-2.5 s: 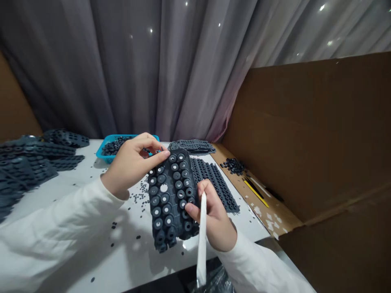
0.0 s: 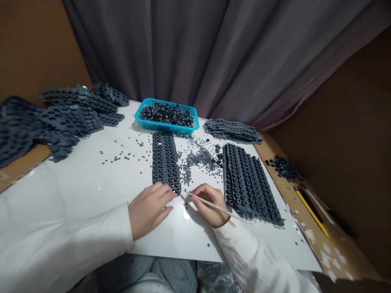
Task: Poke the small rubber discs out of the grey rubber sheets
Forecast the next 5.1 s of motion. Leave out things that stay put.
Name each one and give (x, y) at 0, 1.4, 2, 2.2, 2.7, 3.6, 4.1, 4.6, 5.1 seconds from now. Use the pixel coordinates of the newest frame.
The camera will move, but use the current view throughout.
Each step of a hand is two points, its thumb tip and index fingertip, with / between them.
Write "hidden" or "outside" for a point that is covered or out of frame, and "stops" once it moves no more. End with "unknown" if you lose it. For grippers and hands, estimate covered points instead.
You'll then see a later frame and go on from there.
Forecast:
white pen-shaped poking tool: (214, 206) (212, 204) (212, 205) (211, 205) (212, 205) (217, 202) (192, 200) (196, 202) (199, 200)
left hand: (172, 205)/(177, 199) (180, 190)/(176, 194) (180, 187)/(177, 191) (181, 187)/(177, 190) (178, 185)/(178, 189) (173, 191)/(179, 186) (171, 190)/(173, 185) stops
right hand: (192, 197)/(194, 197) (191, 194)/(194, 200) (191, 195)/(194, 200) (191, 195)/(194, 200) (191, 195)/(194, 200) (194, 190)/(195, 192) (182, 192)/(187, 194) (183, 189)/(192, 192) (184, 186)/(196, 187)

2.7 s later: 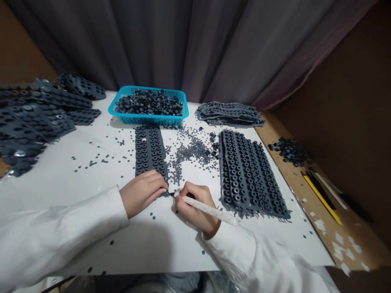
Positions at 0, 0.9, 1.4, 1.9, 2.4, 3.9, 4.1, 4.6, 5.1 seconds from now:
white pen-shaped poking tool: (205, 208) (209, 204) (181, 204) (185, 207) (188, 204) (191, 202) (191, 205) (187, 206) (187, 206)
left hand: (165, 188)/(166, 191) (159, 195)/(167, 187) (158, 193)/(160, 187) (158, 196)/(160, 188) (158, 196)/(161, 187) (157, 196)/(160, 187) (157, 196)/(160, 187) (157, 195)/(163, 187) (159, 189)/(161, 191)
right hand: (180, 198)/(184, 204) (183, 192)/(184, 194) (170, 194)/(175, 197) (171, 192)/(180, 195) (172, 188)/(184, 188) (176, 191)/(187, 182) (173, 191)/(184, 186) (177, 199)/(182, 190) (174, 197)/(181, 188)

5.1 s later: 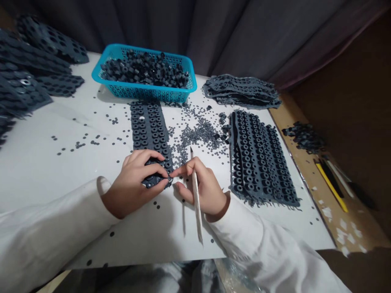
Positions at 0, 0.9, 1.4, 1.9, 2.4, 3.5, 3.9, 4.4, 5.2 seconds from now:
white pen-shaped poking tool: (196, 196) (220, 177) (216, 177) (215, 183) (215, 180) (209, 179) (210, 169) (209, 170) (208, 174)
left hand: (163, 176)/(164, 178) (168, 173)/(172, 168) (166, 172)/(169, 172) (168, 173)/(167, 175) (150, 133)/(147, 132) (155, 127)/(155, 129) (168, 150)/(163, 150) (169, 161)/(170, 162) (169, 156)/(169, 159)
right hand: (181, 186)/(190, 177) (190, 169)/(183, 167) (188, 172)/(183, 174) (189, 175)/(185, 179) (189, 174)/(184, 176) (187, 170)/(182, 173) (187, 162)/(182, 163) (187, 163)/(182, 164) (188, 165)/(183, 168)

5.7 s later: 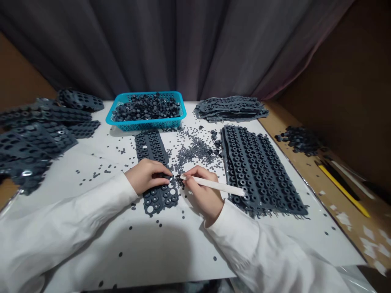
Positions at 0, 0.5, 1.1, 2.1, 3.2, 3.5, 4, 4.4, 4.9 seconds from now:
white pen-shaped poking tool: (212, 184) (209, 181) (208, 181) (203, 188) (201, 178) (200, 179) (204, 175) (203, 176) (201, 172)
left hand: (170, 181)/(172, 177) (156, 97)/(151, 94) (170, 121)/(170, 118) (170, 178)/(168, 185) (167, 174)/(168, 175) (169, 170)/(169, 174) (158, 155)/(159, 155) (159, 164)/(163, 160) (161, 156)/(163, 156)
right hand: (188, 177)/(184, 179) (187, 175)/(184, 176) (186, 177)/(186, 178) (184, 183)/(185, 187) (182, 175)/(183, 179) (183, 175)/(184, 180) (184, 170)/(185, 173) (184, 170)/(183, 172) (182, 167)/(182, 170)

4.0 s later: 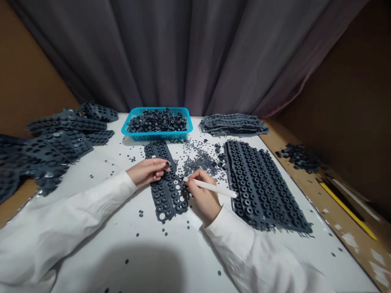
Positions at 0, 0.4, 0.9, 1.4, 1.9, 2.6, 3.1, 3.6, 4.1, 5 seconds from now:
white pen-shaped poking tool: (210, 186) (209, 187) (206, 182) (203, 184) (202, 184) (203, 175) (201, 176) (200, 178) (198, 178) (194, 222)
bunch of small rubber discs: (167, 166) (171, 171) hidden hidden hidden (161, 162) hidden hidden hidden (156, 162)
left hand: (168, 165)/(168, 164) (170, 173)/(172, 169) (170, 166)/(172, 166) (173, 177)/(175, 179) (165, 152)/(163, 153) (159, 161)/(166, 157) (173, 174)/(176, 168) (172, 173)/(174, 171) (170, 154)/(169, 155) (160, 154)/(162, 158)
right hand: (191, 181)/(191, 183) (190, 180)/(190, 182) (189, 177)/(189, 180) (187, 178)/(187, 183) (187, 180)/(187, 183) (187, 171)/(187, 173) (186, 172)/(186, 175) (185, 173)/(185, 177) (185, 174)/(186, 178) (191, 210)/(190, 202)

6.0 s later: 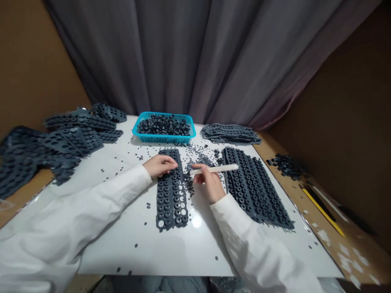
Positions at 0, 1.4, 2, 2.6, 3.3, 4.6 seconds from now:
white pen-shaped poking tool: (214, 169) (201, 182) (211, 180) (210, 177) stops
left hand: (178, 167)/(177, 168) (179, 177)/(178, 180) (177, 156)/(176, 157) (190, 119)/(188, 119) (180, 174)/(182, 172) (181, 154)/(176, 156)
right hand: (202, 167)/(192, 169) (193, 176)/(192, 183) (200, 172)/(195, 176) (200, 169)/(194, 173) stops

